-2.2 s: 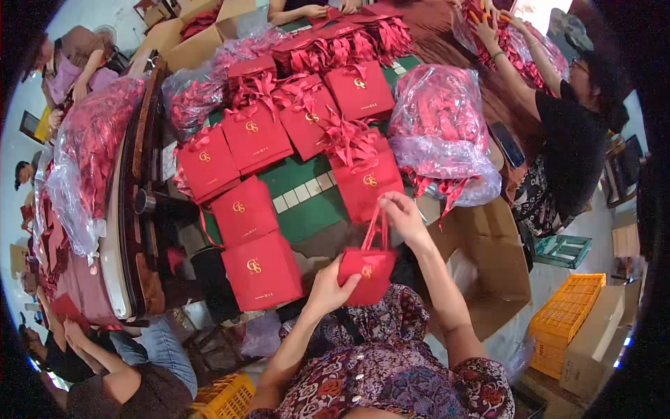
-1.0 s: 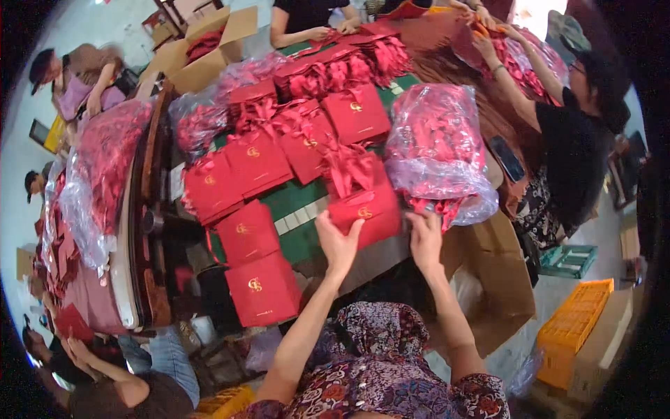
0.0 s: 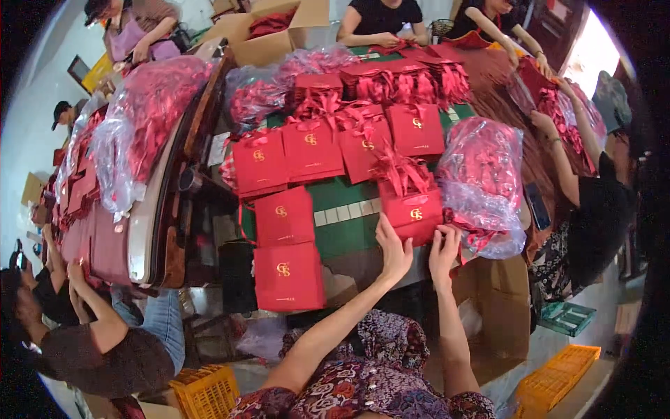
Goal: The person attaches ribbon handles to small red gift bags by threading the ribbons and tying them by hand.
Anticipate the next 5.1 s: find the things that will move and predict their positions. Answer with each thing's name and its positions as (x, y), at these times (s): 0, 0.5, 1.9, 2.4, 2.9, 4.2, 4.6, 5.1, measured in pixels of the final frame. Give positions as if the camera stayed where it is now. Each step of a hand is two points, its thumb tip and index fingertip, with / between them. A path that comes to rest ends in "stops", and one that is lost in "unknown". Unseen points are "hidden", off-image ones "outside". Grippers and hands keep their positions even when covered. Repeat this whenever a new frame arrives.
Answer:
small red gift bag with gold logo: (288, 277) (288, 277) (367, 292) (369, 290) (370, 290) (376, 301) (367, 293) (363, 277)
red satin ribbon: (461, 239) (452, 263) (425, 282) (424, 281) (425, 281) (420, 284) (383, 288) (399, 286)
left hand: (409, 237)/(380, 213) (306, 257)/(294, 232) (371, 279)/(373, 267) (369, 279)/(375, 269) (371, 280)/(378, 271) (384, 300)/(379, 296) (368, 278)/(365, 272) (366, 255)/(361, 247)
right hand: (439, 231)/(440, 227) (419, 262)/(422, 259) (385, 280)/(389, 278) (383, 281)/(388, 279) (380, 279)/(385, 277) (379, 276)/(378, 278) (395, 282)/(390, 274) (415, 303)/(417, 300)

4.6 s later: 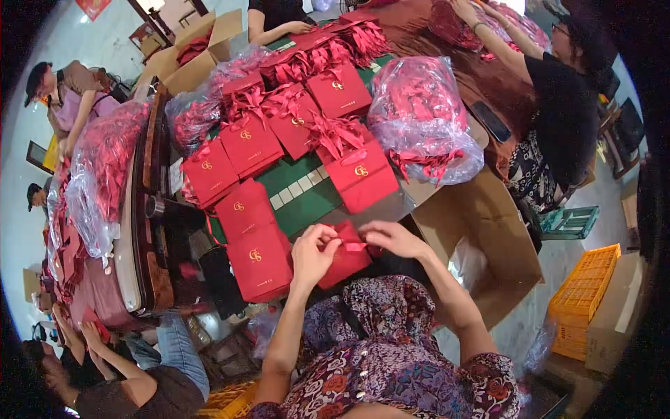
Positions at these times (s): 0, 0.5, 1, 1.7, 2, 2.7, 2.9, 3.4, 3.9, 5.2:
small red gift bag with gold logo: (341, 256) (336, 244) (331, 242) (331, 242) (333, 243) (346, 252) (348, 251) (351, 249) (351, 248) (354, 258)
red satin ribbon: (356, 246) (372, 240) (348, 225) (341, 227) (349, 225) (338, 224) (338, 226) (339, 228) (346, 228) (343, 234)
left hand: (337, 240)/(331, 236) (330, 221)/(323, 215) (371, 259)/(357, 249) (345, 253)/(341, 246) (332, 252)/(328, 240) (335, 254)/(322, 237) (335, 256)/(325, 241) (326, 250)/(326, 244) (333, 251)/(334, 247) (348, 256)/(344, 254)
right hand: (366, 238)/(360, 232) (394, 251)/(395, 248) (353, 232)/(358, 231) (350, 258)/(347, 245) (352, 250)/(354, 245) (350, 244)/(353, 241) (343, 249)/(347, 244) (339, 253)/(345, 249) (340, 252)/(348, 251) (344, 221)/(345, 221)

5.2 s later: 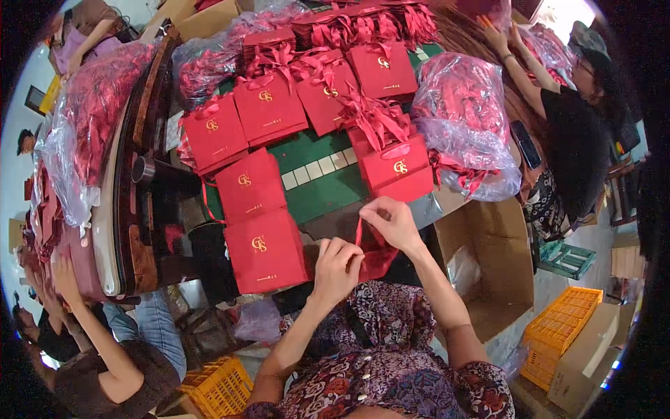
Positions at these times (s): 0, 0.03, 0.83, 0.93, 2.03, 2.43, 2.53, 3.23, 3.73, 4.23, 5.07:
small red gift bag with gold logo: (368, 260) (369, 260) (367, 270) (367, 269) (377, 268) (373, 279) (367, 278) (353, 245) (358, 255) (362, 254) (367, 253)
red satin ribbon: (360, 230) (360, 230) (365, 242) (365, 240) (393, 230) (396, 231) (392, 226) (368, 205) (364, 207) (349, 210) (355, 220)
red satin ribbon: hidden hidden hidden hidden hidden hidden hidden (447, 184) (427, 211) (413, 226) (424, 221)
left hand: (362, 257)/(359, 254) (360, 254)/(357, 252) (357, 223)/(354, 221) (358, 223)/(354, 221) (367, 275)/(364, 251) (363, 284)/(360, 261) (354, 281)/(349, 261) (377, 271)/(372, 246) (367, 244)/(370, 223) (362, 241)/(357, 228) (365, 245)/(370, 238)
right hand: (364, 216)/(364, 216) (365, 214)/(366, 213) (369, 222)/(373, 219) (369, 221)/(372, 219) (405, 208)/(403, 211) (407, 208)/(404, 209) (409, 206)/(404, 204) (441, 195)/(446, 193) (401, 249)/(400, 240) (367, 272)/(369, 263) (379, 240)/(389, 235)

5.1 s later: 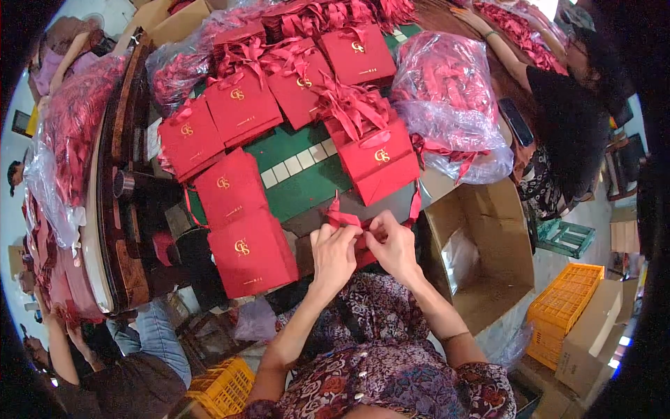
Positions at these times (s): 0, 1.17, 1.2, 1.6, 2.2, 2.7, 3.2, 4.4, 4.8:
small red gift bag with gold logo: (356, 246) (356, 253) (355, 253) (340, 246) (344, 243) (346, 237) (336, 231) (350, 239) (350, 238)
red satin ribbon: (339, 214) (347, 217) (345, 217) (332, 203) (333, 197) (335, 194) (328, 197) (335, 199) (340, 201)
red satin ribbon: (412, 209) (377, 231) (378, 230) (384, 232) (363, 224) (397, 237) (365, 237) (345, 235) (343, 236)
left hand: (352, 239)/(357, 231) (367, 249)/(361, 242) (365, 246)/(360, 239) (334, 223)/(325, 217) (334, 218)/(324, 211) (336, 213)/(328, 204) (347, 257)/(351, 247) (326, 240)/(315, 222) (323, 240)/(321, 227)
right hand: (367, 233)/(377, 227) (375, 204)/(374, 204) (378, 199)/(377, 199) (416, 209)/(422, 211) (407, 232)/(409, 223) (393, 235)/(390, 235) (362, 239)/(360, 236) (341, 238)/(345, 232) (338, 240)/(342, 235)

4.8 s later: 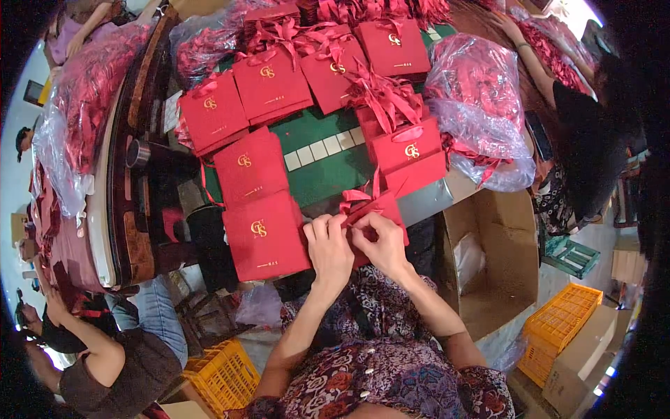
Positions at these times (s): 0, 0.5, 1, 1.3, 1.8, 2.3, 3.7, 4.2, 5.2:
small red gift bag with gold logo: (370, 230) (371, 230) (375, 230) (369, 245) (370, 246) (375, 246) (371, 250) (377, 238) (404, 159)
red satin ribbon: (363, 192) (362, 192) (364, 192) (358, 204) (357, 212) (356, 203) (359, 193) (384, 207) (400, 113)
red satin ribbon: (362, 227) (362, 228) (360, 223) (361, 225) (369, 237) (367, 217) (372, 224) (390, 211) (403, 126)
left hand: (342, 230)/(341, 216) (342, 233)/(344, 221) (351, 227)/(345, 219) (355, 233)/(353, 230) (361, 243)/(366, 239) (366, 232)/(357, 230) (367, 212)/(365, 205) (367, 236)/(354, 213) (388, 157)/(370, 139)
right hand: (357, 231)/(361, 226) (353, 231)/(357, 230) (363, 229)/(362, 218) (365, 224)/(366, 221) (367, 235)/(365, 233) (373, 200)/(371, 199) (372, 206)/(372, 202) (398, 193)/(395, 195) (440, 192)/(439, 186)

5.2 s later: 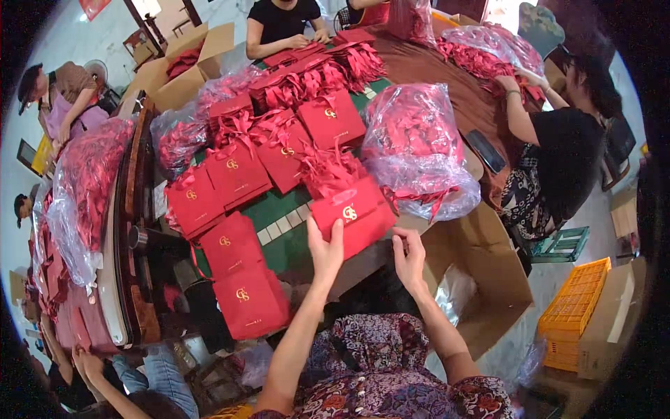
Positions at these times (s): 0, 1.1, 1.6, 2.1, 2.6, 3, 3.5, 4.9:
small red gift bag with gold logo: (353, 217) (364, 226) stops
small red gift bag with gold logo: (249, 301) (249, 301) (252, 301) (324, 309) (336, 304) stops
red satin ribbon: (337, 180) (345, 198) stops
red satin ribbon: (344, 190) (354, 204) stops
red satin ribbon: hidden (418, 218) (413, 251) (357, 296) (351, 284) (345, 281) (349, 285) (354, 294)
left hand: (338, 219)/(321, 207) (253, 281)/(235, 260) (255, 278)/(242, 268) (332, 287)/(328, 285) (329, 281)/(332, 274) (332, 285)/(336, 277) (338, 287)/(339, 281) (339, 288)/(333, 286)
right hand: (395, 237)/(394, 232) (416, 237)/(416, 231) (441, 280)/(439, 279) (355, 293)/(354, 286) (349, 285)/(350, 281) (347, 284)/(348, 280) (345, 288)/(349, 280) (366, 285)/(359, 273)

